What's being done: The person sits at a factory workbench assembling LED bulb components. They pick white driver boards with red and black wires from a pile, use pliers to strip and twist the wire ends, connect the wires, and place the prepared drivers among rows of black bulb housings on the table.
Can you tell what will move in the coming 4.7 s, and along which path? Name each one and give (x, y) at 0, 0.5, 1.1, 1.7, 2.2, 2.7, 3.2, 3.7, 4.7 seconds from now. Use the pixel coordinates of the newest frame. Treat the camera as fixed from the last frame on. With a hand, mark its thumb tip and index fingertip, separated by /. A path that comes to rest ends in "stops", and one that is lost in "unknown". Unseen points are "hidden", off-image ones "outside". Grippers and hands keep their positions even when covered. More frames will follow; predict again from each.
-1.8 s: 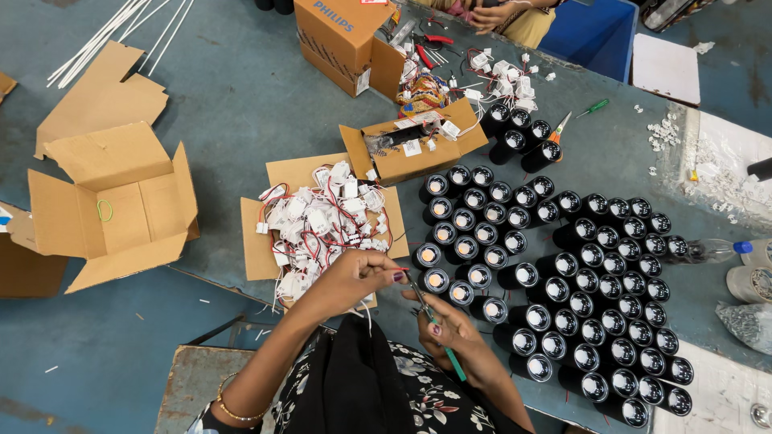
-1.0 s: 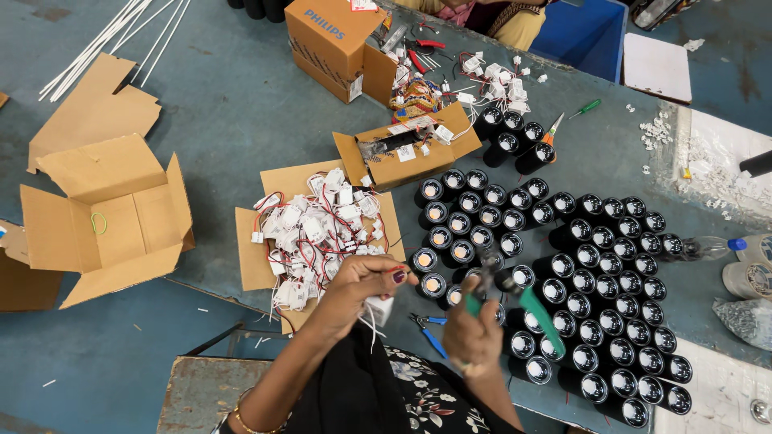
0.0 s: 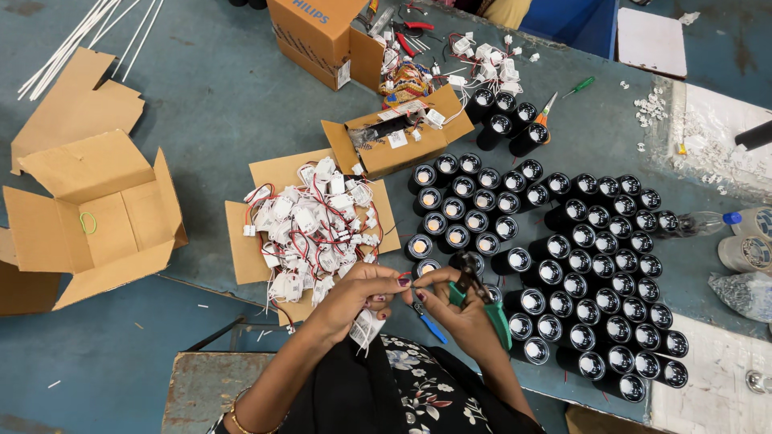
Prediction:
green-handled wire stripper pliers: (478, 293) (458, 302) (439, 323) (591, 292) (490, 281) (472, 278) (469, 273) (477, 278) (444, 292)
white LED driver with red and black wires: (367, 327) (358, 335) (343, 349) (233, 296) (356, 312) (367, 318) (367, 317) (367, 308) (384, 301)
left hand: (402, 283)/(405, 304) (401, 295)/(401, 311) (396, 326)/(395, 337) (272, 239)/(286, 251) (378, 266)/(396, 269) (395, 280)/(396, 285) (394, 277)/(394, 285) (394, 271)/(394, 277) (393, 256)/(401, 260)
right hand: (422, 296)/(420, 288) (418, 307)/(417, 297) (414, 333)/(405, 331) (523, 296)/(516, 302) (445, 273)/(437, 261) (417, 287)/(410, 276) (418, 287)/(414, 285) (430, 287)/(428, 273) (414, 311)/(419, 267)

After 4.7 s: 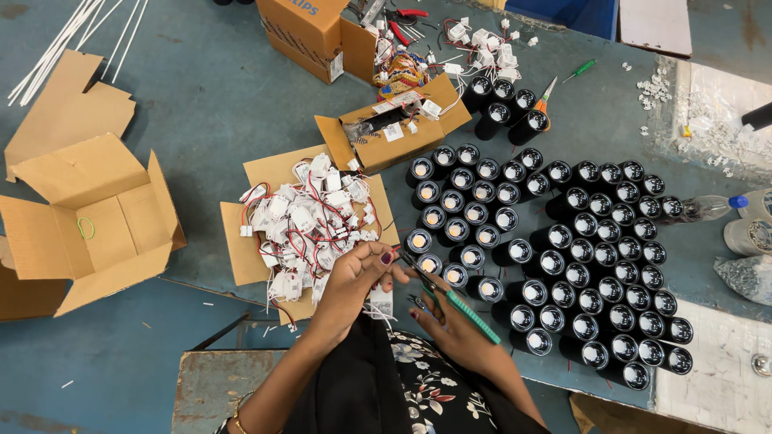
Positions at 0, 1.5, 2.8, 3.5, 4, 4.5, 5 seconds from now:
green-handled wire stripper pliers: (442, 291) (449, 303) (436, 307) (443, 317) (445, 317) (443, 312) (441, 310)
left hand: (389, 256)/(397, 258) (398, 263)/(408, 267) (390, 263)/(403, 265) (394, 266)/(406, 268) (395, 269)/(407, 271) (393, 272)/(406, 272) (398, 275)/(406, 271)
right hand: (412, 310)/(416, 266) (440, 313)/(416, 291) (440, 331)/(409, 295) (435, 326)/(409, 289) (448, 311)/(409, 287) (442, 345)/(414, 287) (434, 340)/(421, 286)

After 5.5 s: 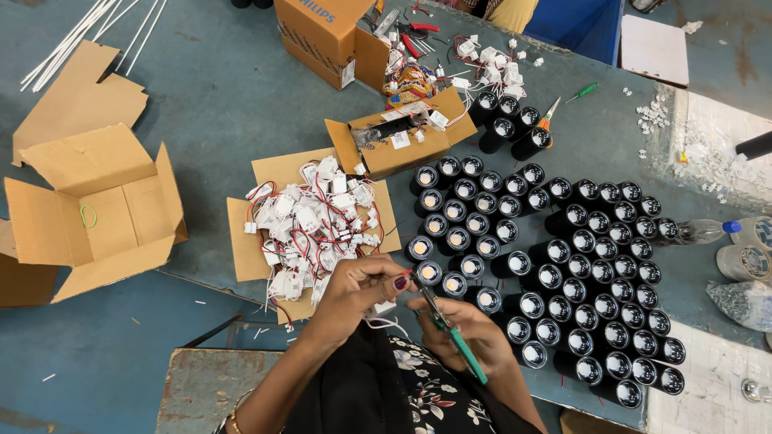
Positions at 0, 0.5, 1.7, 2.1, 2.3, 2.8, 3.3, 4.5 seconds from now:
green-handled wire stripper pliers: (445, 324) (475, 280) (476, 316) (470, 304) (465, 303) (404, 299) (391, 301) (376, 296)
white LED driver with red and black wires: (382, 307) (373, 305) (382, 316) (374, 308) (369, 300) (350, 275) (336, 271) (306, 269)
left hand: (402, 282)/(409, 287) (391, 276)/(400, 278) (413, 287)/(419, 286) (409, 283)/(411, 287) (404, 279)/(407, 286) (383, 245)/(388, 252) (364, 247)/(372, 249) (338, 246)/(346, 248)
right hand: (456, 332)/(415, 307) (454, 301)/(435, 264) (434, 293)/(432, 280) (430, 286)/(424, 289) (425, 282)/(423, 286) (369, 342)/(402, 260) (369, 347)/(385, 265) (358, 313)/(363, 263)

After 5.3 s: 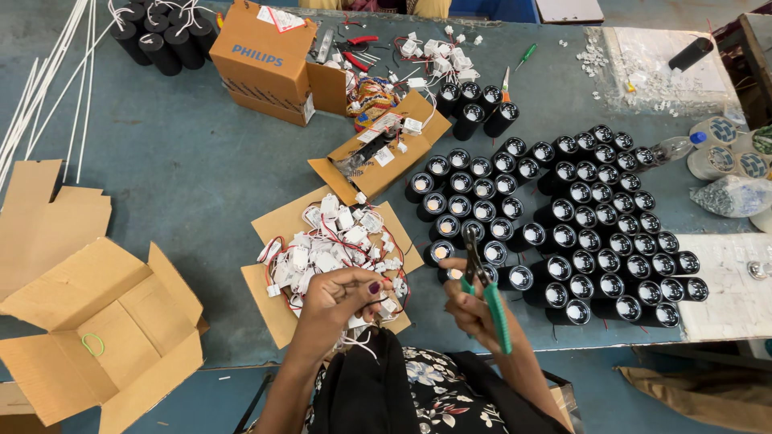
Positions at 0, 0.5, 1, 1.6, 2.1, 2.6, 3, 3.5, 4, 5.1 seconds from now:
green-handled wire stripper pliers: (481, 283) (428, 316) (415, 319) (430, 324) (456, 297) (484, 269) (431, 259) (419, 240) stops
white LED driver with red and black wires: (358, 323) (364, 340) hidden hidden hidden hidden (372, 322) (385, 342) hidden hidden
left hand: (375, 287)/(385, 287) (392, 309)/(396, 316) (479, 347)/(480, 342) outside outside (381, 287)/(389, 281) (387, 290)/(394, 286) (397, 310)/(402, 318) (407, 334)/(405, 338) (406, 322)/(406, 321)
right hand: (459, 298)/(443, 267) (420, 311)/(411, 302) (406, 334)/(400, 322) (424, 334)/(423, 325) (429, 365)/(428, 348) (483, 281)/(482, 282) (425, 252)/(431, 239) (416, 316)/(411, 307) (425, 339)/(435, 336) (426, 326)/(418, 315)

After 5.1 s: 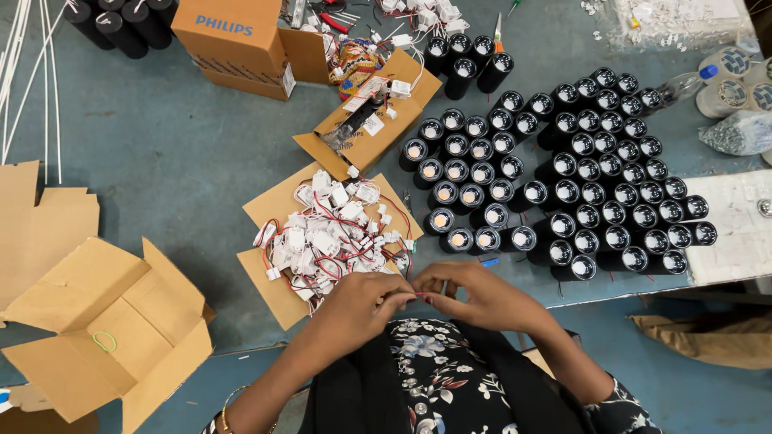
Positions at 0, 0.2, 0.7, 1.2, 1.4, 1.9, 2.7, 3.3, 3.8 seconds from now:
white LED driver with red and black wires: hidden hidden hidden hidden hidden (262, 312) (404, 324) (402, 312) (369, 295)
left hand: (406, 298)/(406, 297) (408, 299)/(403, 297) (404, 303)/(393, 302) (390, 351)/(407, 345) (393, 364)/(408, 355) (300, 283)/(315, 277) (387, 276)/(396, 280) (384, 275)/(392, 276) (348, 263)/(354, 261)
right hand: (427, 299)/(418, 289) (425, 304)/(417, 296) (420, 301)/(424, 310) (436, 342)/(446, 347) (439, 353)/(449, 358) (518, 267)/(521, 285) (409, 259)/(407, 238) (424, 269)/(400, 240) (424, 273)/(399, 249)

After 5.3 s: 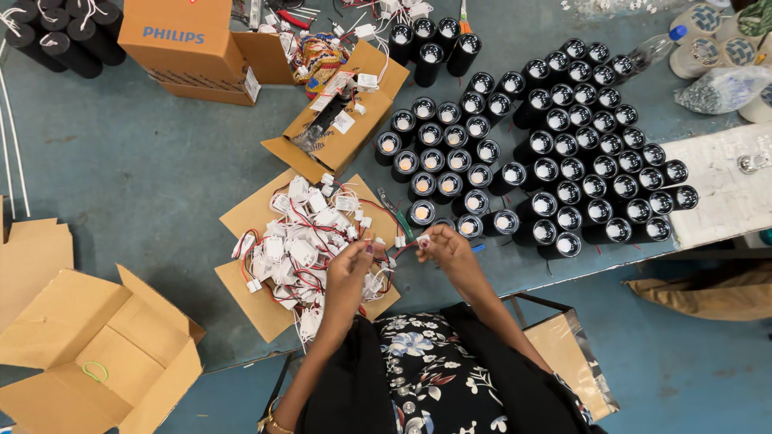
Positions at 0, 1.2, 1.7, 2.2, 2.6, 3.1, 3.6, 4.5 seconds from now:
white LED driver with red and black wires: (372, 283) (385, 285) (383, 287) (381, 292) (376, 304) (378, 306) (381, 306) (387, 306)
small white wire connector: (423, 241) (426, 245) (430, 236) (428, 238) (416, 254) (417, 259) (416, 258) (415, 264)
left hand: (369, 252)/(381, 247) (404, 261)/(402, 260) (401, 258)/(399, 266) (388, 260)/(393, 252) (393, 271)/(394, 271) (392, 270)/(396, 272) (396, 271)/(399, 274) (393, 278)/(390, 272)
right hand: (422, 241)/(419, 235) (426, 251)/(418, 241) (430, 241)/(426, 229) (429, 243)/(420, 231) (420, 262)/(409, 249) (421, 268)/(412, 255) (418, 266)/(408, 257) (418, 265)/(407, 262)

